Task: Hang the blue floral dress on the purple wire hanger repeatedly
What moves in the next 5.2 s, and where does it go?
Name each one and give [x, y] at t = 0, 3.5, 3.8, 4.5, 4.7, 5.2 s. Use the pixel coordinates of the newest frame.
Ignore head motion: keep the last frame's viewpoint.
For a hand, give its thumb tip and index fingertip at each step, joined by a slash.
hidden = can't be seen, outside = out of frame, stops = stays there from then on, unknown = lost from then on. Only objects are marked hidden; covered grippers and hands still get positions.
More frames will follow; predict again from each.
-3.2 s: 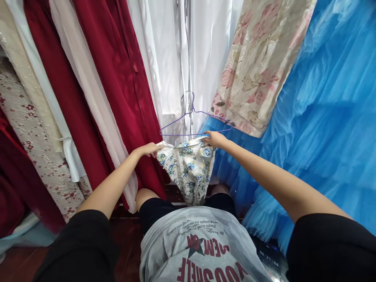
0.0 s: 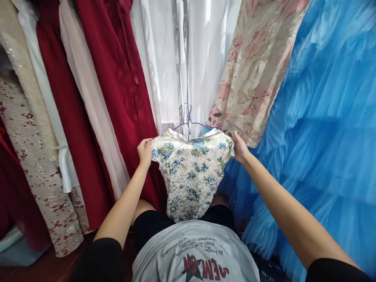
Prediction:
blue floral dress: [191, 171] [181, 170] [183, 174] [185, 172] [187, 170] [183, 167]
purple wire hanger: [190, 125] hidden [181, 130] stops
right hand: [223, 134]/[216, 138] [191, 176]/[201, 184] [192, 195]/[198, 198] [188, 177]/[194, 184] [189, 182]/[194, 189] [187, 153]/[191, 160]

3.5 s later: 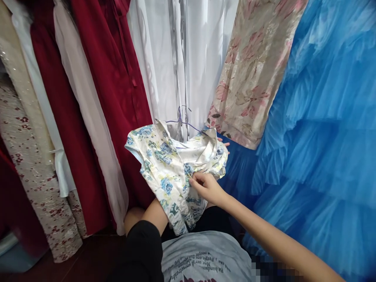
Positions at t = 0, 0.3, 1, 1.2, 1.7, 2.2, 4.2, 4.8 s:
blue floral dress: [179, 174] [181, 177] [184, 175] [185, 173] [182, 170] [184, 171] [185, 195] [207, 185]
right hand: [190, 180]/[199, 188] [190, 199]/[197, 202] [187, 180]/[192, 188] [187, 185]/[193, 192] [186, 156]/[189, 164] [185, 137]/[187, 142] [184, 170]/[182, 181] [225, 147]/[227, 151]

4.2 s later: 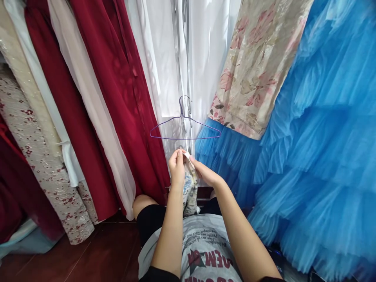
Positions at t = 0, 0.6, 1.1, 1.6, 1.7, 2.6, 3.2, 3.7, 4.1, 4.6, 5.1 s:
blue floral dress: [189, 183] [211, 174] [190, 164] [188, 159] [188, 159] [190, 159] [142, 186] [185, 154] [189, 155] [193, 164] [191, 167]
purple wire hanger: [185, 123] [185, 123] [185, 123] [185, 123] [184, 120] [179, 111] [147, 123] [196, 106] [193, 112] [191, 120] [190, 119]
left hand: [181, 150]/[185, 153] [194, 179]/[190, 183] [162, 148]/[161, 152] [148, 143]/[152, 142] [150, 134]/[154, 133] [160, 121]/[157, 125] [175, 101]/[180, 120] [169, 114]/[172, 122] [157, 115]/[158, 120] [167, 131]/[168, 129] [179, 159]/[179, 160]
right hand: [188, 159]/[186, 170] [228, 137]/[230, 140] [204, 126]/[204, 125] [206, 127]/[205, 129] [208, 126]/[206, 128] [201, 110]/[205, 113] [182, 148]/[178, 117] [216, 129]/[225, 119] [215, 130]/[223, 117] [214, 141]/[214, 122] [196, 173]/[192, 161]

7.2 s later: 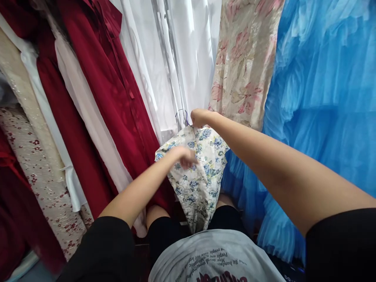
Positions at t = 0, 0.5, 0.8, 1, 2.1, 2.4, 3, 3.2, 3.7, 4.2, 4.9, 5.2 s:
blue floral dress: [195, 172] [194, 169] [198, 171] [196, 169] [200, 177] [208, 190] [200, 182] [207, 180] [203, 175] [186, 182] [192, 178] [192, 173]
purple wire hanger: [187, 121] [187, 121] [187, 121] [187, 121] [187, 121] [187, 121] [187, 121] [187, 121] [187, 121] [187, 121] [191, 131] [189, 130]
left hand: [199, 167]/[193, 168] [188, 130]/[190, 128] [185, 127]/[185, 127] [183, 126]/[183, 126] [161, 174]/[161, 173] [179, 169]/[177, 169] [201, 135]/[199, 138] [209, 138]/[208, 141] [178, 178]/[175, 176] [157, 159]/[159, 157] [178, 139]/[182, 137] [172, 138]/[175, 141]
right hand: [195, 128]/[197, 127] [191, 125]/[196, 126] [188, 127]/[188, 121] [189, 129]/[186, 124] [205, 161]/[205, 159] unknown

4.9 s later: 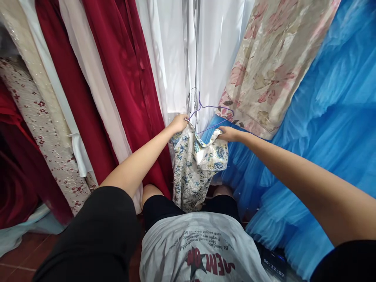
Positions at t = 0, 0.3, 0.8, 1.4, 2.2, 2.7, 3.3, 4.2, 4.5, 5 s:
blue floral dress: [194, 163] [194, 158] [205, 159] [198, 160] [210, 155] [170, 163] [179, 159] [195, 161] [190, 164] [189, 161]
purple wire hanger: [203, 114] [199, 113] [197, 112] [197, 113] [202, 92] [177, 99] [182, 102] [198, 113] stops
left hand: [185, 122]/[189, 121] [180, 120]/[182, 123] [175, 129]/[173, 133] [161, 128]/[162, 130] [198, 84]/[197, 89] [177, 109]/[179, 104] [170, 108]/[176, 94] [183, 113]/[187, 111] [184, 128]/[186, 117] [184, 162]/[185, 162]
right hand: [216, 137]/[215, 131] [228, 128]/[230, 127] [233, 123]/[229, 127] [228, 125]/[229, 131] [241, 114]/[237, 124] [205, 123]/[202, 115] [205, 110]/[206, 112] [215, 116]/[221, 117] [206, 131]/[205, 124] [191, 159]/[192, 155]

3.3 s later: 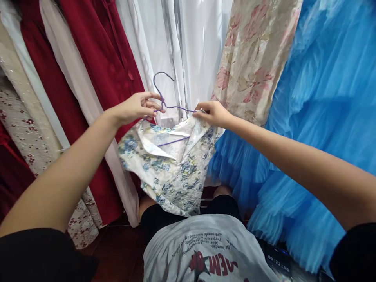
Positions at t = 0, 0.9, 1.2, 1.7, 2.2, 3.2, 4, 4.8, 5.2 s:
blue floral dress: [173, 164] [190, 164] [186, 169] [185, 166] [186, 167] [186, 167] [185, 162] [185, 165] [185, 165]
purple wire hanger: [166, 112] [185, 119] [186, 121] [182, 121] stops
left hand: [159, 116]/[164, 102] [174, 119]/[178, 117] [176, 133]/[178, 123] [180, 167]/[181, 167] [185, 165]/[187, 164] [188, 167]/[188, 168] [192, 170]/[189, 169] [183, 124]/[184, 126] [182, 121]/[183, 124]
right hand: [193, 115]/[195, 117] [205, 119]/[211, 120] [198, 135]/[196, 128] [187, 164]/[187, 159] unknown

